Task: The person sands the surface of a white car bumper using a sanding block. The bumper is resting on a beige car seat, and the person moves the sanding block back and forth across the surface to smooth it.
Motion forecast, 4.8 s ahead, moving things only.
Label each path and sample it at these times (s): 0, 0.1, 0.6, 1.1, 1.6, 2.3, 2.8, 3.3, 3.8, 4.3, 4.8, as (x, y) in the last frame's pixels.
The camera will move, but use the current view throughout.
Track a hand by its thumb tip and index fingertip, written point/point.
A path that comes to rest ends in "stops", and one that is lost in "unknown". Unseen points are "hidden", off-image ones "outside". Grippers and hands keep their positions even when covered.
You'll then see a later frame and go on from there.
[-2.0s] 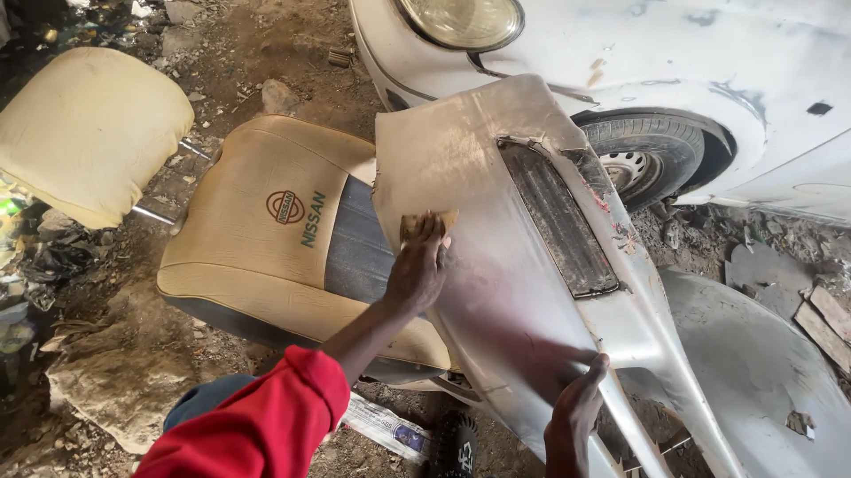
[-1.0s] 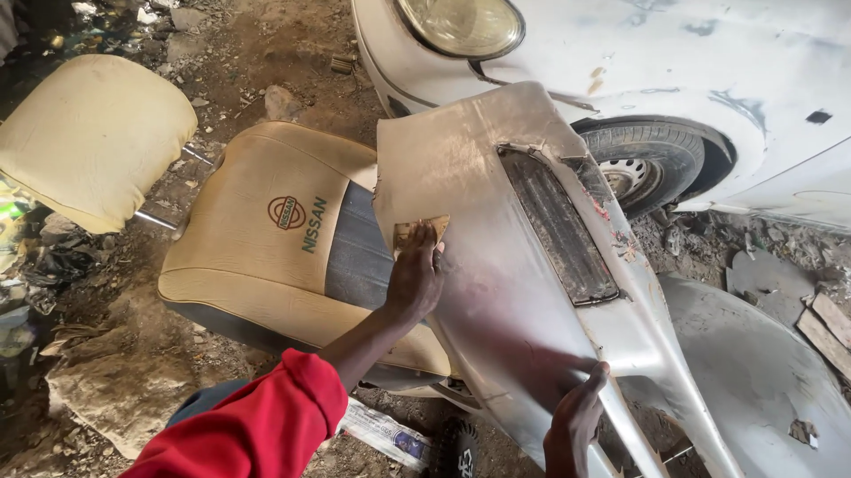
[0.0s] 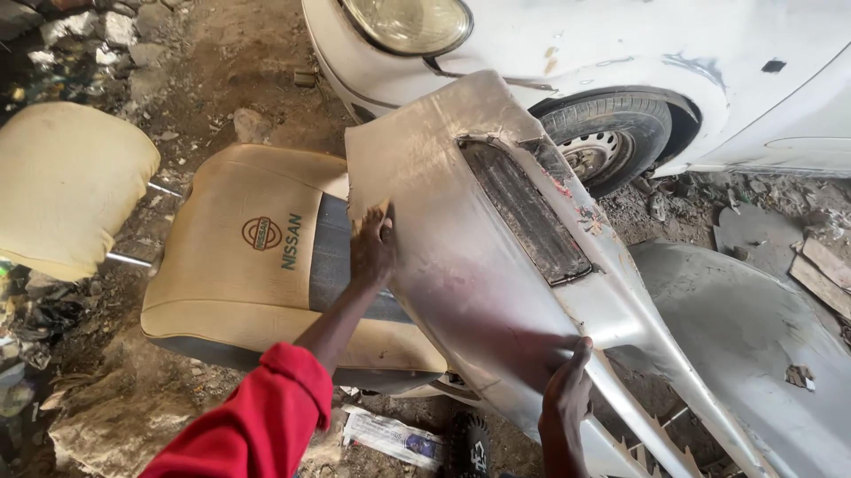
brown sandpaper block: (371, 219) (380, 230) (375, 223) (376, 221) (381, 226) (389, 244) (391, 238) (384, 241) (381, 227) (379, 218) (392, 237)
left hand: (386, 218)/(377, 207) (393, 238)/(385, 219) (386, 218)/(412, 224) (395, 229)/(395, 211) (399, 241)/(390, 216) (408, 263)/(397, 233) (412, 258)/(400, 229) (406, 253)/(393, 235) (395, 238)/(377, 224) (392, 230)/(380, 215) (410, 251)/(400, 228)
right hand: (593, 340)/(551, 357) (594, 342)/(546, 355) (594, 344)/(542, 359) (593, 343)/(539, 355) (594, 341)/(545, 355) (593, 338)/(544, 357) (596, 338)/(541, 353) (593, 338)/(541, 353) (593, 337)/(541, 351) (595, 336)/(544, 348) (596, 335)/(550, 376)

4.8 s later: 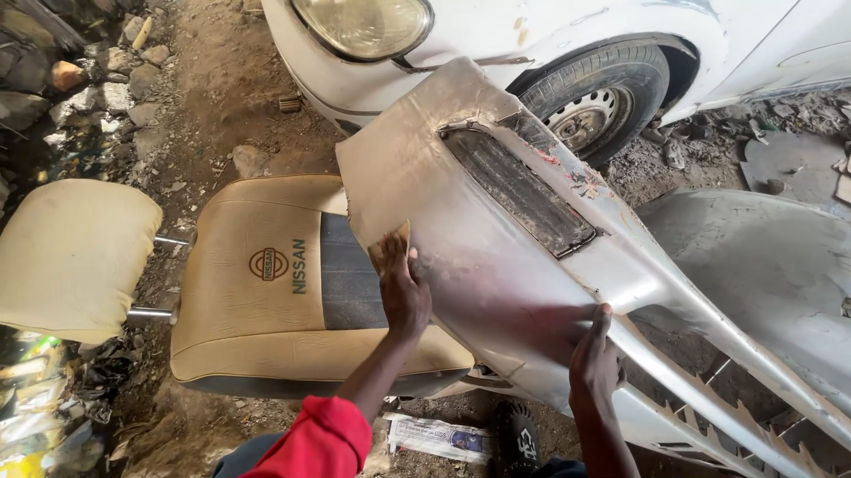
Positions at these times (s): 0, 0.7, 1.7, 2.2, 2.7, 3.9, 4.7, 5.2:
left hand: (410, 256)/(397, 235) (393, 238)/(379, 224) (416, 272)/(403, 246) (414, 269)/(405, 254) (393, 251)/(386, 239) (387, 243)/(377, 231) (392, 247)/(380, 237) (399, 254)/(387, 243)
right hand: (612, 307)/(573, 355) (612, 308)/(560, 332) (610, 304)/(579, 356) (610, 306)/(561, 349) (615, 310)/(563, 331) (614, 311)/(560, 349) stops

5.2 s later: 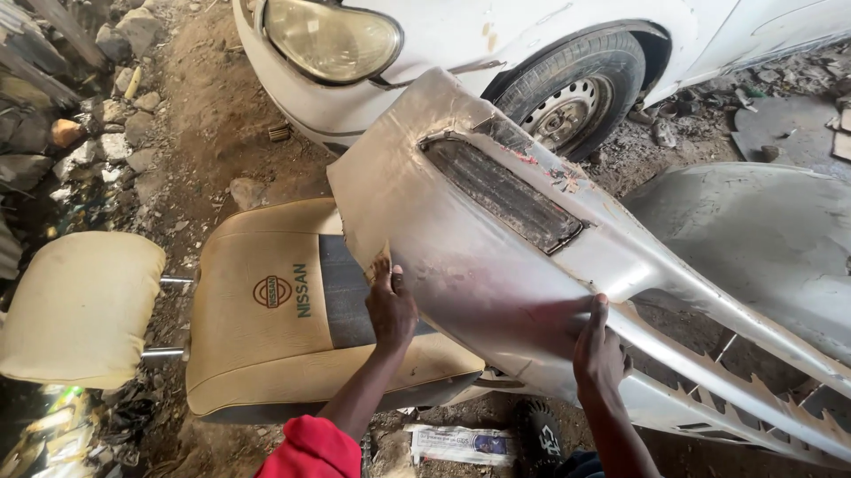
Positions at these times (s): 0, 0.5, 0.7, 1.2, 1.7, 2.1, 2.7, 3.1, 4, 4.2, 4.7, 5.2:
brown sandpaper block: (382, 259) (363, 253) (374, 258) (351, 245) (365, 250) (365, 254) (363, 257) (345, 231) (358, 250) (343, 236) (354, 248) (356, 261)
left hand: (395, 267)/(383, 257) (368, 267)/(362, 242) (380, 263)/(389, 264) (359, 249)/(353, 232) (368, 251)/(369, 237) (375, 260)/(376, 250) (366, 260)/(373, 258) (349, 240)/(360, 239) (365, 262)/(376, 266) (347, 242)/(355, 237) (360, 253)/(362, 239) (363, 265)/(361, 253)
right hand: (608, 297)/(560, 339) (608, 300)/(561, 335) (609, 300)/(563, 331) (605, 296)/(567, 328) (613, 290)/(612, 324) (610, 289)/(608, 320) (604, 295)/(603, 327) (603, 293)/(584, 323) (612, 300)/(574, 333) (606, 301)/(591, 324) (608, 298)/(591, 322) (608, 298)/(585, 322)

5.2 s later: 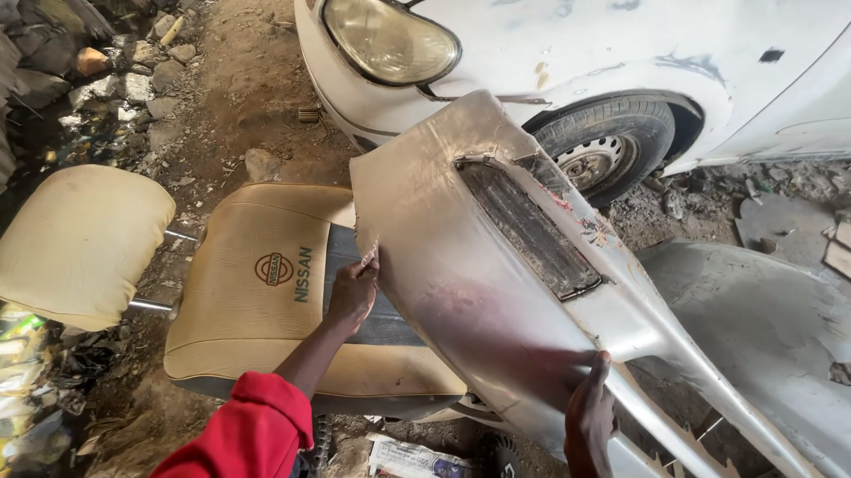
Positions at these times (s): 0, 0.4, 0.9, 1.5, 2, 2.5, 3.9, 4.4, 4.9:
brown sandpaper block: (368, 258) (362, 227) (373, 230) (378, 238) (387, 248) (407, 262) (391, 243) (402, 266) (396, 263)
left hand: (375, 263)/(374, 251) (367, 234)/(377, 237) (377, 234)/(376, 219) (386, 240)/(382, 228) (398, 259)/(393, 244) (418, 277)/(416, 255) (401, 259)/(397, 240) (417, 280)/(415, 258) (413, 277)/(408, 259)
right hand: (613, 352)/(579, 370) (612, 352)/(575, 376) (611, 354)/(568, 379) (614, 355)/(559, 377) (603, 353)/(555, 381) (608, 353)/(581, 373) (604, 353)/(549, 372) (605, 355)/(544, 375) (602, 357)/(542, 376)

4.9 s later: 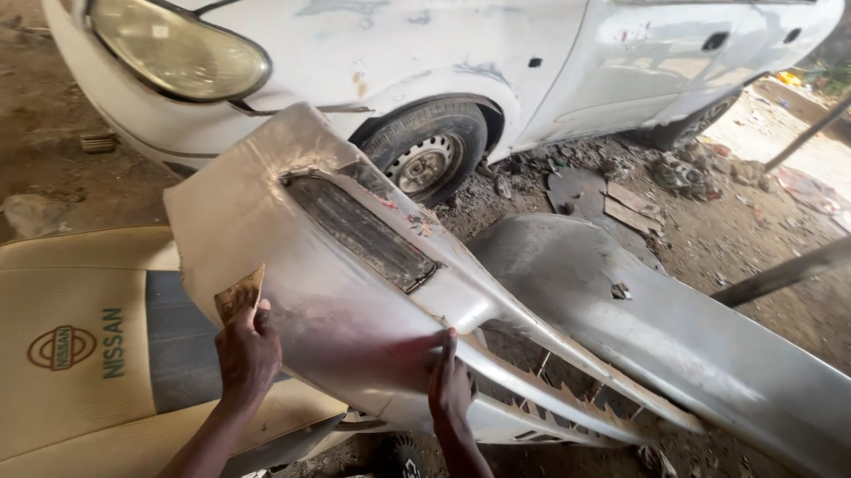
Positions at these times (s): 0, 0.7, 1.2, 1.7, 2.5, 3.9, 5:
brown sandpaper block: (241, 295) (239, 290) (242, 296) (240, 292) (244, 292) (227, 279) (257, 297)
left hand: (264, 306)/(256, 288) (259, 304)/(254, 293) (262, 306)/(252, 289) (259, 307)/(259, 301) (268, 299)/(257, 289) (243, 287)/(237, 267) (271, 310)/(271, 291)
right hand: (457, 332)/(415, 365) (454, 331)/(417, 372) (452, 332)/(424, 377) (453, 333)/(422, 369) (453, 331)/(422, 375) (452, 331)/(418, 372) (459, 332)/(431, 354)

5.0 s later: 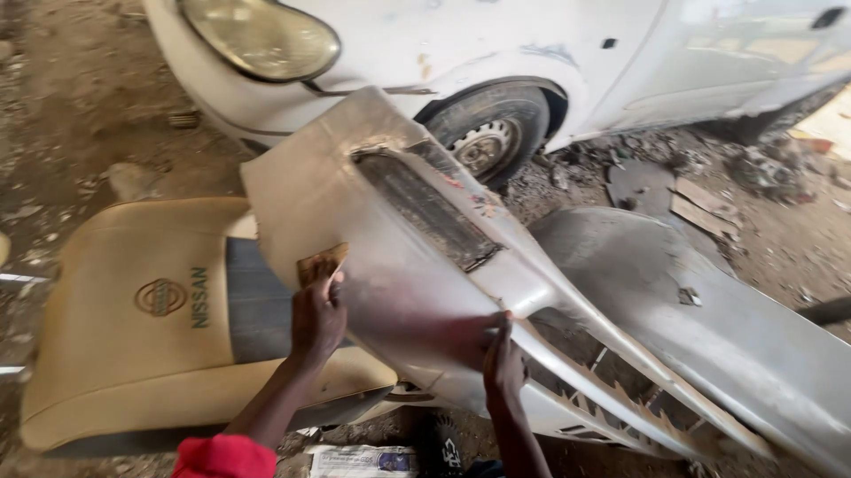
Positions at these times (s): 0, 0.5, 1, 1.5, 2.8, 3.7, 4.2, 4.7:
brown sandpaper block: (322, 264) (345, 286) (342, 274) (328, 259) (361, 273) (335, 244) (323, 245) (340, 270)
left hand: (334, 278)/(334, 260) (359, 316)/(353, 276) (355, 307)/(347, 264) (347, 287)/(334, 247) (369, 307)/(367, 265) (346, 275)/(345, 235) (338, 282)/(329, 239) (346, 307)/(345, 265)
right hand: (513, 316)/(480, 336) (513, 313)/(470, 348) (510, 311)/(469, 349) (509, 311)/(471, 346) (512, 312)/(466, 346) (509, 311)/(468, 357) (510, 311)/(482, 360) (510, 311)/(486, 360)

